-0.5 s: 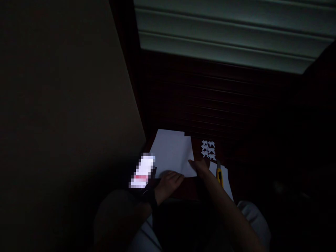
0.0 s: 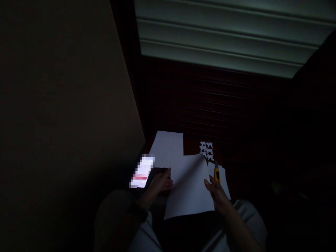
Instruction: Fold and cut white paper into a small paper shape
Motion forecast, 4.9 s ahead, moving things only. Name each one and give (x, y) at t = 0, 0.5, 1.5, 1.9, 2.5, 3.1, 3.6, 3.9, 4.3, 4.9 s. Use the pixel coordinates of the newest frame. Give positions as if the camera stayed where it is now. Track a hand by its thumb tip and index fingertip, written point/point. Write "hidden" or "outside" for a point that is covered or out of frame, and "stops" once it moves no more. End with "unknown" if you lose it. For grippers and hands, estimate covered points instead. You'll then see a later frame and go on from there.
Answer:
white paper sheet: (189, 186) (190, 181) (191, 192) (190, 169) (186, 177) (188, 173) (194, 181) (195, 181) (196, 185) (197, 190)
right hand: (207, 181)/(207, 175) (210, 184)/(208, 175) (211, 183)/(208, 179) (212, 184)/(207, 182) (207, 193)/(203, 178) (209, 189)/(207, 170) (202, 168)/(206, 159) (202, 168)/(209, 158) (202, 168)/(210, 156) (209, 168)/(207, 166)

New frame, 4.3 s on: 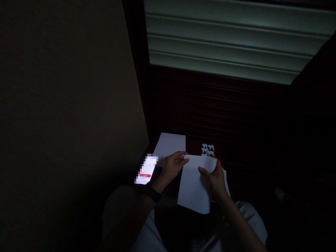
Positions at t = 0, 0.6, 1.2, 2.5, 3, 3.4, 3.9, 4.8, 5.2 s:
white paper sheet: (196, 183) (197, 188) (196, 188) (197, 192) (197, 192) (197, 192) (197, 193) (194, 199) (194, 199)
right hand: (203, 168)/(211, 157) (209, 168)/(207, 167) (210, 168)/(207, 167) (210, 168)/(208, 168) (210, 168)/(208, 167) (210, 168)/(208, 167) (209, 168)/(208, 167) (213, 167)/(212, 170) (214, 167)/(213, 169)

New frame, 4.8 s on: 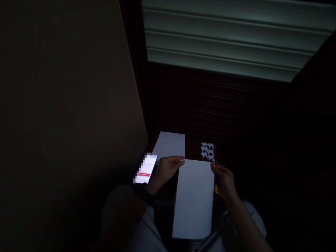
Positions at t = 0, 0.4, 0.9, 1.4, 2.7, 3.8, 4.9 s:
white paper sheet: (194, 198) (195, 199) (195, 197) (193, 195) (191, 207) (191, 170) (188, 166)
left hand: (184, 162)/(185, 158) (184, 162)/(185, 158) (184, 162)/(185, 158) (184, 163)/(185, 159) (198, 171)/(196, 171) (189, 160)/(192, 163) (184, 157)/(186, 159)
right hand: (214, 166)/(213, 168) (214, 166)/(213, 168) (215, 166)/(215, 168) (215, 165)/(215, 166) (194, 176)/(197, 182) (200, 170)/(197, 162) (222, 174)/(217, 167)

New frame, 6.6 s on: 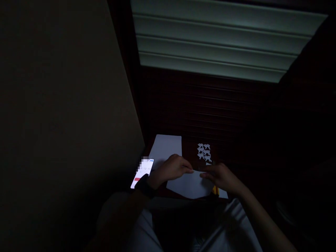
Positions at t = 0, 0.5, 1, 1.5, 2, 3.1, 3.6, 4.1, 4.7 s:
white paper sheet: (190, 185) (178, 181) (179, 180) (195, 187) (183, 191) (168, 182) (180, 185) (184, 167) (182, 178)
yellow utility knife: (215, 188) (215, 188) (215, 188) (215, 188) (215, 188) (215, 188) (215, 188) (215, 188) (216, 168)
thin dark pen: hidden (200, 167) (200, 167) (200, 167) (200, 167) (190, 156) stops
left hand: (193, 171)/(194, 171) (179, 167)/(179, 167) (178, 171)/(181, 172) (165, 167)/(166, 167) (180, 176)/(179, 179) (169, 161)/(170, 166) (178, 164)/(179, 164) (172, 179)/(181, 173) (172, 196)/(181, 188)

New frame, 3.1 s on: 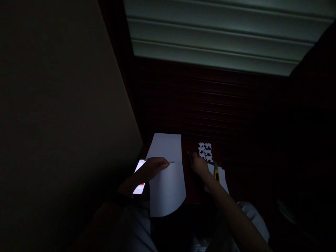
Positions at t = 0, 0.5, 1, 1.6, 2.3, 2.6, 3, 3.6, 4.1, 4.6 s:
white paper sheet: (167, 188) (180, 190) (184, 170) (182, 181) (181, 180) (180, 180) (181, 181) (182, 178) (179, 179) (175, 180)
yellow utility knife: (216, 174) (216, 174) (216, 174) (213, 172) (206, 164) (207, 165) (208, 167) (208, 181) (206, 187) (203, 189)
left hand: (168, 164)/(168, 169) (178, 167)/(178, 167) (171, 184)/(180, 177) (171, 201)/(180, 192) (184, 194)/(185, 180) (183, 177)/(185, 164) (184, 172)/(191, 166) (183, 166)/(187, 165) (179, 167)/(182, 162) (190, 179)/(192, 169)
right hand: (192, 159)/(193, 158) (198, 177)/(196, 170) (212, 175)/(211, 173) (219, 181)/(221, 174) (199, 169)/(203, 164) (198, 170)/(202, 165) (200, 170)/(203, 167) (211, 186)/(208, 178) (209, 190)/(206, 183) (207, 194)/(203, 186)

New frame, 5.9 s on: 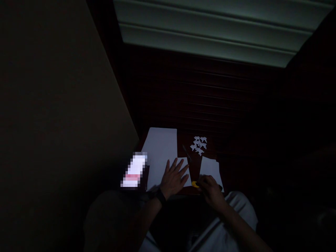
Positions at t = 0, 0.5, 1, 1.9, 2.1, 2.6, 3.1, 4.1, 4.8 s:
left hand: (188, 176)/(190, 165) (188, 176)/(190, 165) (188, 176)/(190, 164) (176, 178)/(179, 167) unknown
right hand: (201, 188)/(196, 181) (202, 189)/(196, 182) (204, 191)/(198, 184) (198, 190)/(193, 183) (196, 190)/(191, 183) (197, 191)/(192, 186) (200, 190)/(195, 184) (199, 191)/(195, 185) (193, 187)/(190, 183)

